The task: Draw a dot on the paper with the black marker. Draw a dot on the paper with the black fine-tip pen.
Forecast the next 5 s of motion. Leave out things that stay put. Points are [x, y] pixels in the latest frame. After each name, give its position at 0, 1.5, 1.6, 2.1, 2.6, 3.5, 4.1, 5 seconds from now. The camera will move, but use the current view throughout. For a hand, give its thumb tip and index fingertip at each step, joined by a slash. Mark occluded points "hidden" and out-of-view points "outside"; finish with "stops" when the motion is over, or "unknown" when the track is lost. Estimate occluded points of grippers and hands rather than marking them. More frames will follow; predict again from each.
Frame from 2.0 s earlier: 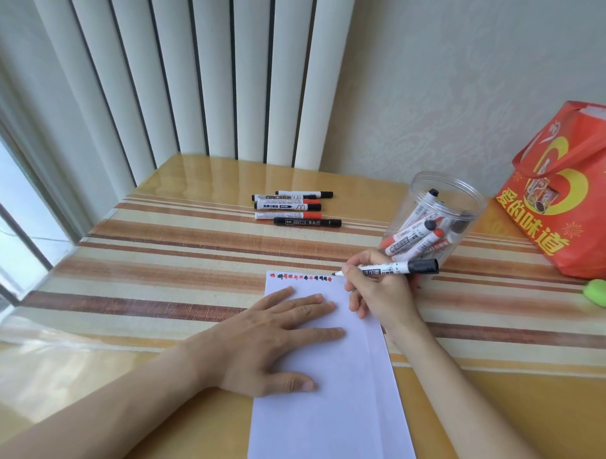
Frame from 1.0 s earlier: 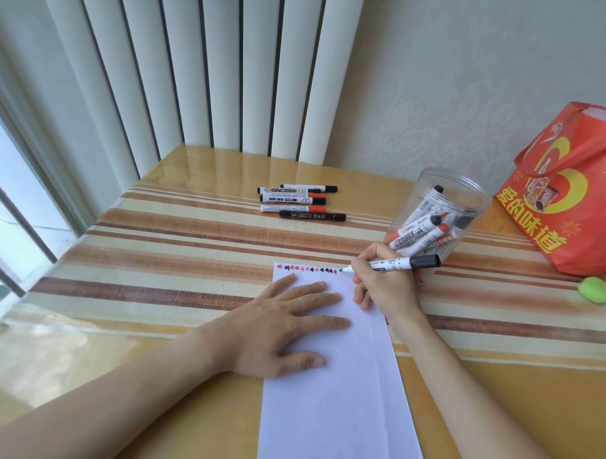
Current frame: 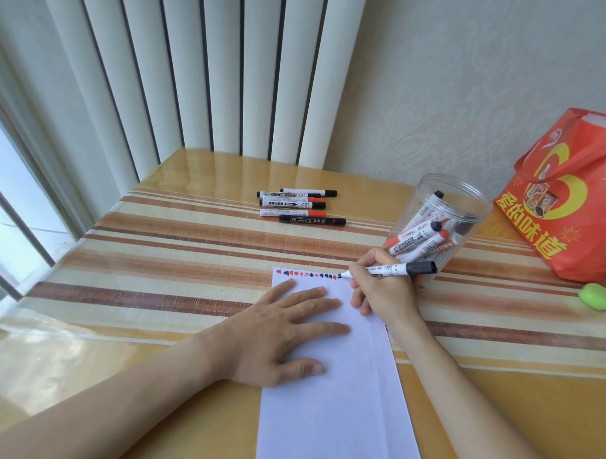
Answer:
white marker with black cap: [389, 270] [340, 275] [338, 278] [370, 274] [353, 267] [333, 293] [493, 187] hidden
left hand: [322, 363]/[347, 322] [299, 279]/[293, 287] [298, 277]/[289, 289] [302, 284]/[299, 284] [293, 286]/[296, 278] [291, 288]/[293, 293] [328, 356]/[354, 329] [325, 355]/[350, 328]
right hand: [355, 269]/[361, 274] [349, 276]/[343, 254] [342, 280]/[338, 258] [353, 270]/[355, 263] [386, 257]/[381, 259] [323, 297]/[329, 291] [496, 182]/[502, 182] [448, 131]/[446, 136]

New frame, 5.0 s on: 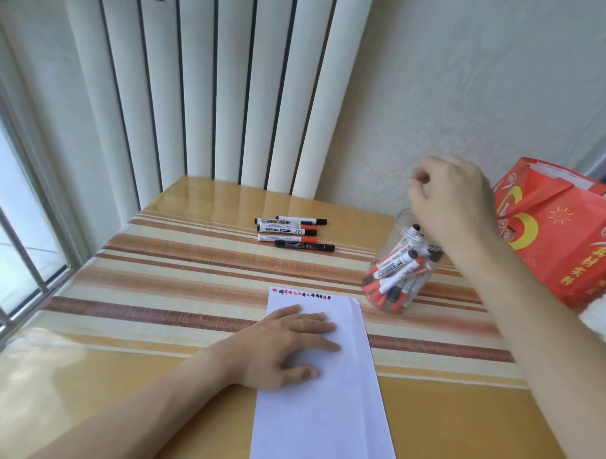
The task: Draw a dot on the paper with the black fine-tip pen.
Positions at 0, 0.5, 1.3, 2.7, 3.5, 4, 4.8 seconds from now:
black fine-tip pen: [305, 246] [300, 248] [358, 294] [322, 313] [375, 300] [371, 292] [370, 293]
left hand: [317, 367]/[339, 343] [316, 369]/[338, 341] [316, 331]/[311, 327] [306, 307]/[304, 310] [318, 350]/[329, 328] [324, 362]/[337, 329] [323, 358]/[340, 329]
right hand: [418, 178]/[417, 180] [319, 250]/[315, 241] [346, 306]/[340, 298] [316, 312]/[314, 303] [351, 284]/[346, 291] [342, 292]/[349, 293] [343, 288]/[351, 295]

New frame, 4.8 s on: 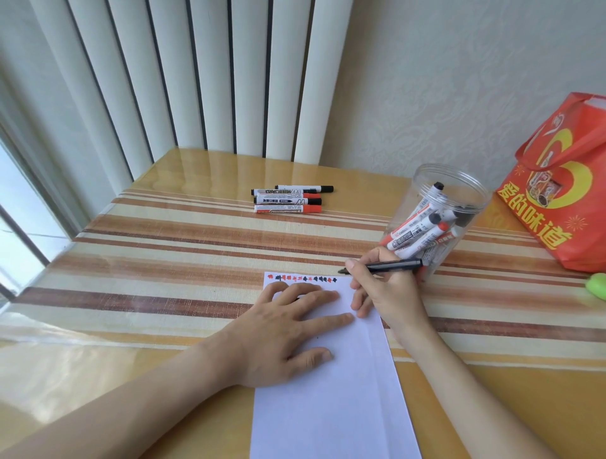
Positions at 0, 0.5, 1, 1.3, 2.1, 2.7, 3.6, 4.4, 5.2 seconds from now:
black fine-tip pen: [383, 267] [384, 269] [383, 269] [382, 272] [379, 272] [380, 271] [391, 277] [344, 287] [334, 291]
left hand: [328, 344]/[348, 310] [328, 346]/[349, 311] [328, 348]/[348, 311] [328, 348]/[348, 310] [328, 349]/[348, 311] [328, 350]/[348, 311] [293, 302]/[300, 294] [294, 291]/[305, 283] [287, 294]/[302, 293]
right hand: [351, 263]/[361, 270] [356, 272]/[361, 275] [356, 268]/[360, 271] [354, 274]/[358, 276] [352, 274]/[355, 277] [353, 274]/[358, 277] [359, 271]/[363, 275] [352, 268]/[333, 269] [327, 299]/[332, 289]

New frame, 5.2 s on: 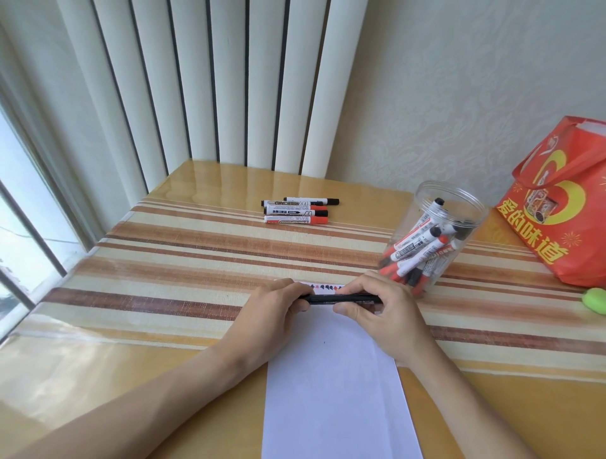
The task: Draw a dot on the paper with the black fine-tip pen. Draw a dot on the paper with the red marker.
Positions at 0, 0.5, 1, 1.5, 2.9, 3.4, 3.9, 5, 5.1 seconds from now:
black fine-tip pen: [341, 298] [405, 229] [441, 212] hidden hidden hidden hidden hidden hidden
white marker with red cap: [295, 220] [295, 220] [295, 220] [295, 220] [359, 282] [349, 299] [347, 303] [381, 276] [378, 277]
left hand: [296, 300]/[310, 299] [325, 307]/[320, 267] [328, 357]/[343, 339] [325, 354]/[341, 334] [318, 299]/[310, 304] [319, 295]/[305, 308] [317, 287]/[311, 303] [333, 339]/[347, 315] [333, 335]/[347, 314]
right hand: [334, 305]/[339, 296] [423, 225]/[426, 224] [437, 191]/[433, 210] [389, 184]/[389, 190] [336, 292]/[330, 281] [331, 302]/[331, 291] [319, 296]/[330, 300] [364, 262]/[360, 263] [356, 268]/[358, 264]

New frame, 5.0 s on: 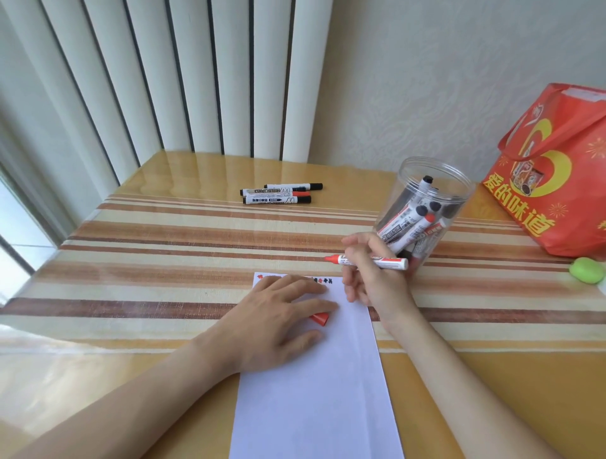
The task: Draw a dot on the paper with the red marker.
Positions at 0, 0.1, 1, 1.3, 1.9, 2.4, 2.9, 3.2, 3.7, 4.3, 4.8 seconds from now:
white marker with red cap: [367, 261] [364, 263] [370, 261] [368, 261] [367, 262] [368, 263] [373, 261] [383, 264] [362, 273] [334, 280] [330, 283]
left hand: [320, 330]/[334, 304] [320, 326]/[334, 303] [320, 336]/[335, 314] [318, 335]/[336, 310] [320, 333]/[337, 309] [322, 332]/[337, 309] [323, 330]/[336, 302] [304, 294]/[312, 289] [294, 275]/[298, 270] [292, 280]/[298, 274] [290, 285]/[299, 287]
right hand: [350, 248]/[345, 249] [341, 254]/[342, 250] [340, 266]/[348, 268] [339, 266]/[345, 267] [338, 268]/[344, 268] [340, 268]/[346, 269] [345, 266]/[350, 271] [345, 263]/[349, 258] [341, 271]/[332, 272] [336, 274]/[339, 276] [321, 286]/[326, 282]

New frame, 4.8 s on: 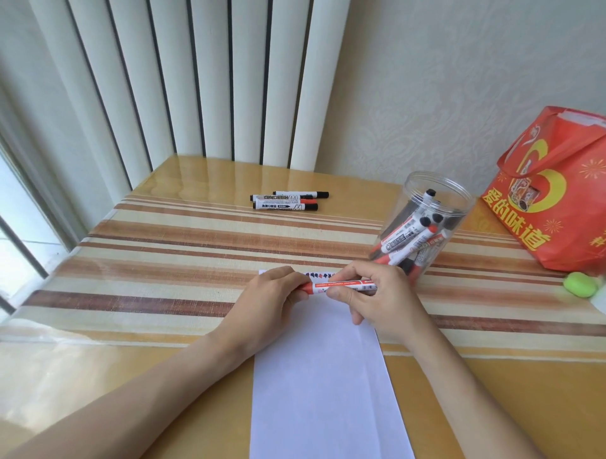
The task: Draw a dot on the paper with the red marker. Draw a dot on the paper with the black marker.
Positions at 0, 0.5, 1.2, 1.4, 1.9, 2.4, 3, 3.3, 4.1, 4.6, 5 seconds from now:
white marker with red cap: [337, 287] [497, 159] hidden hidden hidden hidden hidden hidden hidden hidden hidden
white marker with black cap: [285, 205] [285, 205] [285, 205] [283, 205] [283, 211] [351, 225] [346, 283] [333, 293] [361, 269] [386, 271] [378, 266]
left hand: [299, 287]/[307, 290] [324, 332]/[340, 308] [326, 339]/[343, 323] [326, 339]/[345, 321] [326, 338]/[343, 319] [321, 307]/[321, 300] [312, 285]/[306, 295] [309, 289]/[307, 298] [309, 310]/[313, 295] [330, 350]/[344, 309] [328, 347]/[352, 320]
right hand: [329, 290]/[334, 286] [531, 148]/[538, 144] [378, 162]/[375, 171] [316, 205]/[304, 203] [304, 210]/[301, 205] [340, 247]/[343, 237] [362, 272]/[363, 276] [321, 298]/[326, 297] [359, 275]/[347, 260] [356, 256]/[347, 260] [347, 262]/[353, 265]

